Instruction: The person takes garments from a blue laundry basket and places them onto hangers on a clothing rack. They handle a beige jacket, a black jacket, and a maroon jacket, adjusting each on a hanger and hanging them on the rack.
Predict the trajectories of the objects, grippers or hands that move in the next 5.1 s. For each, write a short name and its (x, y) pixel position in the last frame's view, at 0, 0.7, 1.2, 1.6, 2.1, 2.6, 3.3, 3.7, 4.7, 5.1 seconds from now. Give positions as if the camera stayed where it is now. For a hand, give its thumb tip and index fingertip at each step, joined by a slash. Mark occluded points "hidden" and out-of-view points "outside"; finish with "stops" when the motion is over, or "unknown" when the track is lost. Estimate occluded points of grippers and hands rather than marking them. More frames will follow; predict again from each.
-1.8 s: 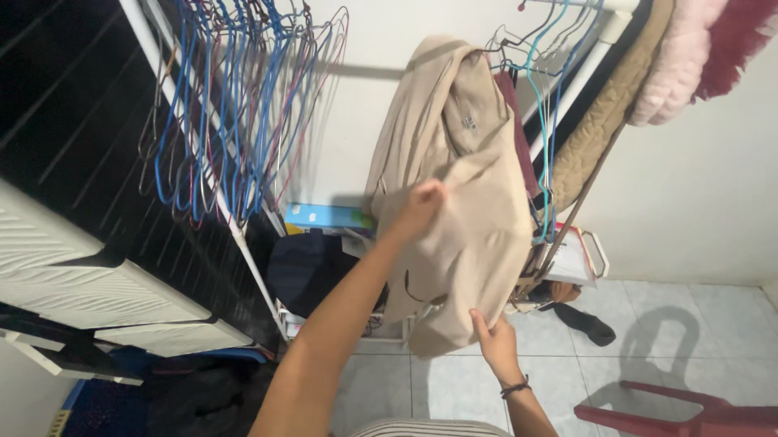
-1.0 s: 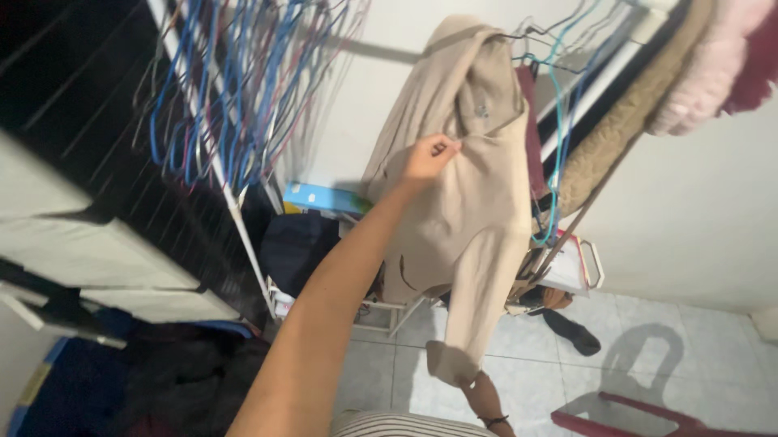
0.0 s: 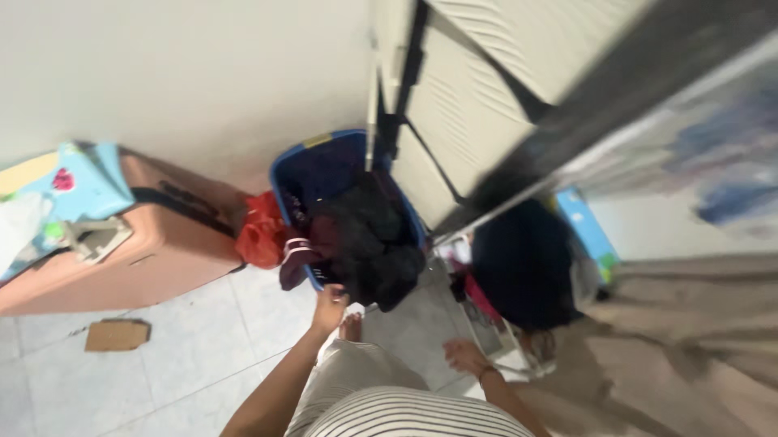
black jacket: (374, 249) (371, 242) (363, 240) (382, 247) (440, 272) (516, 259) (572, 318) (584, 348) (517, 285) (513, 281)
left hand: (350, 291)/(343, 282) (304, 299)/(302, 300) (317, 283)/(315, 285) (343, 260)/(352, 262) (363, 177)/(392, 172) (534, 124)/(577, 132) (625, 297)/(633, 297) (496, 331)/(508, 303) (507, 319)/(516, 304) (506, 315)/(513, 303)
right hand: (440, 348)/(431, 340) (357, 237)/(372, 224) (391, 233)/(391, 227) (437, 245)/(427, 236) (553, 310)/(536, 288) (609, 342)/(605, 324) (640, 345)/(629, 327) (687, 388)/(689, 365) outside outside

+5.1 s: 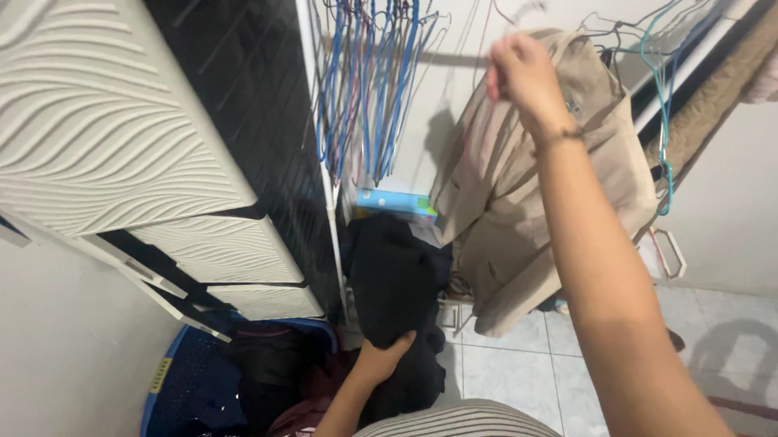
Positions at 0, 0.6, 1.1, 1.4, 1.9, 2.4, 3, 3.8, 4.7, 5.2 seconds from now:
black jacket: (395, 303) (456, 302) (474, 275) (506, 253) (520, 231) (526, 224) (492, 224) (313, 371) (512, 287) (558, 265)
pink wire hanger: (486, 97) (511, 319) (514, 172) (617, 170) (676, 176) (704, 158) (669, 148) (384, 264) (720, 231) (731, 238)
left hand: (411, 334)/(409, 319) (467, 270)/(467, 230) (446, 290)/(437, 241) (440, 298)/(435, 269) (425, 231)/(431, 207) (425, 231)/(425, 197) (395, 222)/(414, 236) (458, 289)/(455, 277) (214, 364)/(204, 356) (166, 334)/(158, 321)
right hand: (496, 44)/(491, 58) (524, 265)/(500, 259) (527, 223)/(521, 215) (595, 177)/(592, 160) (632, 147)/(623, 127) (671, 127)/(657, 126) (640, 117)/(636, 96) (349, 341)/(319, 306) (680, 188)/(689, 166) (661, 180)/(660, 162)

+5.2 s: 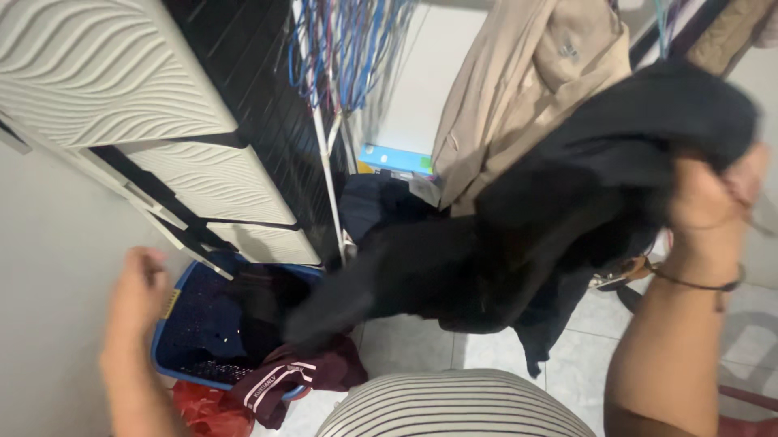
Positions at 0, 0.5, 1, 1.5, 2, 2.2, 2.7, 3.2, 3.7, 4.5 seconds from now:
black jacket: (547, 218) (525, 194) (485, 212) (493, 228) (429, 268) (403, 267) (393, 255) (395, 262) (385, 250) (365, 248)
pink wire hanger: (735, 194) (643, 165) (645, 135) (671, 144) (618, 287) (606, 244) (458, 284) (477, 231) (446, 181) (449, 166)
left hand: (165, 264)/(159, 251) (503, 289)/(482, 269) (369, 198)/(368, 194) (383, 248)/(384, 240) (380, 204)/(391, 203) (372, 197)/(377, 199) (396, 218)/(411, 200) (434, 230)/(428, 214) (386, 174)/(390, 156) (351, 160)/(346, 133)
right hand: (668, 129)/(670, 109) (594, 108)/(602, 95) (592, 145)/(597, 130) (607, 198)/(608, 181) (543, 262)/(556, 237) (634, 280)/(627, 260) (464, 265)/(449, 268) (455, 203)/(456, 210) (504, 287)/(494, 274) (426, 258)/(430, 249)

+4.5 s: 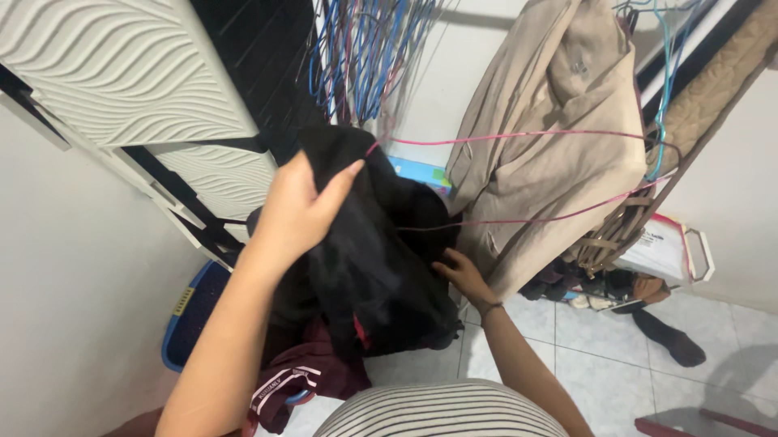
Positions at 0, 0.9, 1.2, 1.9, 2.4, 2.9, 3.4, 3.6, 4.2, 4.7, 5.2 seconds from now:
black jacket: (371, 255) (313, 268) (329, 268) (391, 271) (429, 254) (418, 275) (463, 274) (489, 275) (492, 221) (521, 135) (496, 136)
pink wire hanger: (450, 176) (268, 181) (275, 180) (383, 229) (415, 217) (429, 234) (464, 223) (491, 221) (527, 142) (528, 14) (505, 16)
left hand: (356, 168)/(353, 143) (167, 190)/(165, 172) (184, 189)/(183, 177) (327, 239)/(308, 234) (386, 247)/(388, 235) (394, 251)/(393, 238) (358, 202)/(353, 233) (442, 292)/(440, 249) (470, 249)/(468, 205) (404, 237)/(397, 201) (387, 236)/(384, 202)
right hand: (433, 268)/(436, 258) (476, 242)/(480, 252) (476, 263)/(475, 236) (525, 232)/(515, 217) (422, 336)/(430, 307) (523, 278)/(540, 275) (568, 267)/(574, 267) (583, 275)/(585, 267) (627, 205)/(634, 200) (658, 25)/(664, 13) (609, 49)/(619, 33)

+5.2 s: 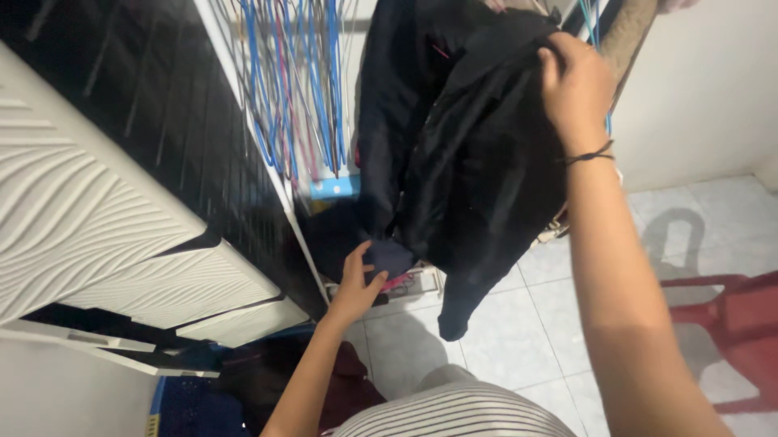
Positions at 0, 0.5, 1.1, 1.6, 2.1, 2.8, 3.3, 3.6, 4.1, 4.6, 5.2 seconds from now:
black jacket: (468, 152) (478, 142) (485, 136) (483, 145) (479, 165) (472, 175) (481, 179) (485, 179) (483, 183) stops
pink wire hanger: (444, 42) (470, 37) (484, 2) (484, 2) (484, 2) (484, 2) hidden hidden hidden hidden hidden
left hand: (385, 274)/(368, 242) (393, 225)/(385, 209) (392, 224)/(394, 228) (414, 240)/(412, 233) (414, 287)/(413, 276) (394, 311)/(401, 315) (404, 303)/(400, 306) (392, 306)/(391, 305) (405, 312)/(407, 306) (410, 310)/(412, 305) (411, 309)/(408, 308)
right hand: (548, 56)/(552, 41) (589, 105)/(606, 76) (586, 120)/(591, 93) (592, 124)/(589, 102) (539, 239)/(547, 208) (416, 333)/(410, 330) (445, 318)/(432, 324) (440, 312)/(434, 313) (423, 320)/(420, 325) (427, 317)/(430, 321) (428, 315)/(431, 324)

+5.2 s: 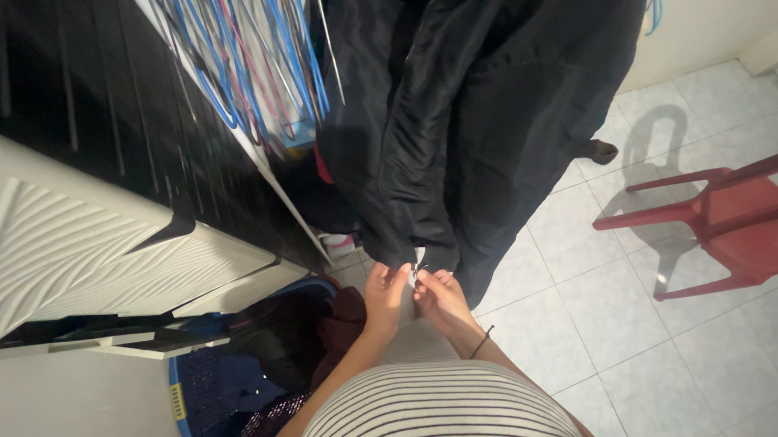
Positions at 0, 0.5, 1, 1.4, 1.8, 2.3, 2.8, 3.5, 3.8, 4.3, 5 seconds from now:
left hand: (407, 269)/(403, 269) (403, 268)/(402, 263) (406, 268)/(402, 266) (407, 268)/(409, 262) (409, 275)/(410, 270) (402, 276)/(403, 271) (404, 284)/(406, 278) (393, 284)/(400, 282) (396, 286)/(400, 284) (403, 284)/(405, 283) (398, 280)/(403, 278)
right hand: (424, 272)/(428, 281) (420, 273)/(425, 281) (423, 273)/(429, 282) (424, 272)/(432, 278) (424, 273)/(431, 279) (418, 282)/(418, 268) (417, 282)/(420, 278) (409, 280)/(408, 276) (411, 281)/(412, 277) (413, 289)/(415, 284) (412, 276)/(414, 274)

